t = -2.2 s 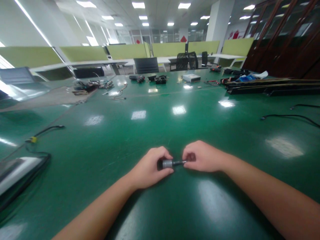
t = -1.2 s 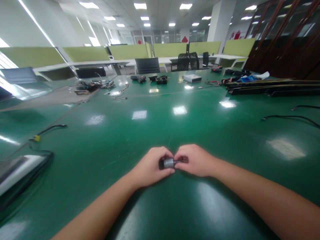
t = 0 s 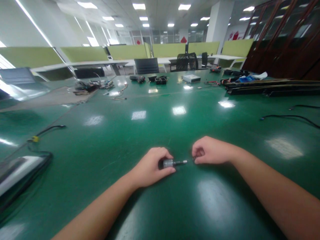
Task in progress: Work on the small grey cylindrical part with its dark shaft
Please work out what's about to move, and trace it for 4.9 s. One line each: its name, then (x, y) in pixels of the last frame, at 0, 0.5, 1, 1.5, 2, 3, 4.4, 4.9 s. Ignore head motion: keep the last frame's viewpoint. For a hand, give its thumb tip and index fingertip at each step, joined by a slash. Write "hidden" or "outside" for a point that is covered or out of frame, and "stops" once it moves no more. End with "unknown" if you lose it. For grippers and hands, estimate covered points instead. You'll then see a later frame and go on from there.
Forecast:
small dark metal ring: (194, 159) (184, 160) (179, 160) (179, 160) (179, 161) (188, 160) (180, 160) (185, 161)
left hand: (175, 171)/(172, 162) (175, 169)/(173, 161) (181, 168)/(177, 160) (180, 168)/(177, 161) (179, 169)/(176, 162) (177, 171)/(174, 162) (181, 165)/(177, 161) (179, 166)/(176, 161)
right hand: (196, 163)/(195, 161) (186, 165)/(185, 163) (181, 163)/(179, 162) (181, 165)/(180, 162) (182, 165)/(181, 163) (189, 165)/(188, 163) (182, 164)/(180, 162) (188, 165)/(188, 163)

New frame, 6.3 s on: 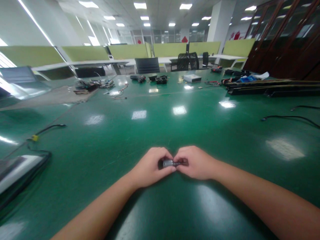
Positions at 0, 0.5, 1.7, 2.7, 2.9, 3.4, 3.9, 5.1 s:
small dark metal ring: (174, 163) (175, 164) (181, 165) (175, 163) (174, 163) (174, 164) (178, 165) (181, 166)
right hand: (178, 167)/(175, 167) (177, 169)/(175, 167) (185, 169)/(184, 168) (176, 167)/(175, 166) (176, 167)/(174, 166) (177, 168)/(175, 166) (182, 169)/(180, 167) (184, 170)/(183, 167)

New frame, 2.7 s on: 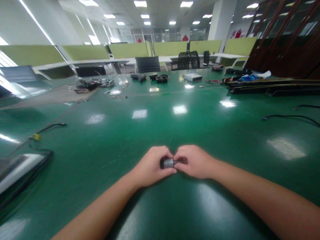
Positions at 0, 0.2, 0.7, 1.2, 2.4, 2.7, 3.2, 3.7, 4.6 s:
small dark metal ring: (174, 163) (174, 162) (174, 164) (177, 164) (181, 165) (174, 164) (174, 164) (175, 164) (179, 164)
right hand: (176, 167)/(175, 165) (176, 167)/(174, 166) (177, 168)/(175, 166) (181, 168)/(180, 166) (184, 170)/(183, 167) (176, 168)/(175, 166) (177, 169)/(175, 167) (177, 168)/(176, 167) (182, 168)/(181, 166)

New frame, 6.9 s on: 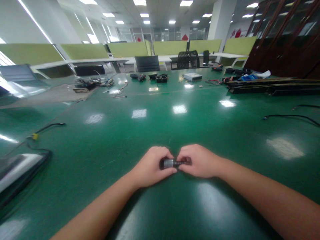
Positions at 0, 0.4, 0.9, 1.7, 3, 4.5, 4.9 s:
small dark metal ring: (178, 163) (182, 163) (189, 162) (175, 162) (179, 163) (173, 159) (174, 158)
left hand: (177, 171)/(173, 164) (175, 171)/(172, 163) (173, 172)/(170, 163) (178, 171)/(175, 161) (175, 169)/(171, 162) (175, 167)/(172, 160) (175, 163)/(174, 158)
right hand: (182, 168)/(179, 166) (186, 167)/(184, 166) (193, 166)/(190, 165) (177, 166)/(175, 164) (183, 166)/(180, 164) (176, 164)/(174, 163) (176, 162)/(173, 162)

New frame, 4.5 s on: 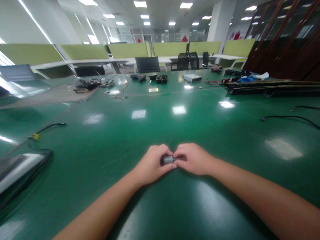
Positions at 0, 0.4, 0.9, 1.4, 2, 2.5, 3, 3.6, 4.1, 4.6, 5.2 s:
small dark metal ring: (174, 159) (175, 158) (175, 158) (182, 159) (186, 158) (176, 160) (175, 158) (176, 160) (180, 159) (188, 159) (175, 157)
right hand: (176, 163)/(174, 162) (176, 161)/(174, 161) (177, 162)/(175, 161) (184, 162)/(183, 161) (188, 162)/(187, 160) (178, 165)/(173, 163) (178, 162)/(175, 161) (179, 164)/(176, 162) (184, 163)/(182, 162) (191, 162)/(188, 161) (177, 161)/(175, 159)

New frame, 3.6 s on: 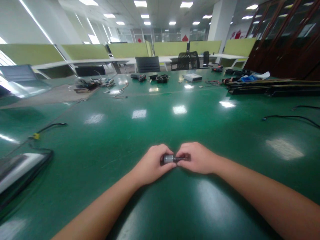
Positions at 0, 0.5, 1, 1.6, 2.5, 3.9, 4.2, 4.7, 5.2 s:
small dark metal ring: (177, 159) (181, 159) (188, 159) (175, 157) (175, 158) (186, 157) (180, 158) (175, 157) (175, 158)
right hand: (179, 164)/(176, 162) (185, 163)/(183, 162) (191, 162)/(189, 161) (178, 160)/(176, 159) (178, 161)/(175, 159) (189, 161)/(187, 159) (183, 161)/(181, 160) (177, 160)/(175, 159) (177, 162)/(175, 161)

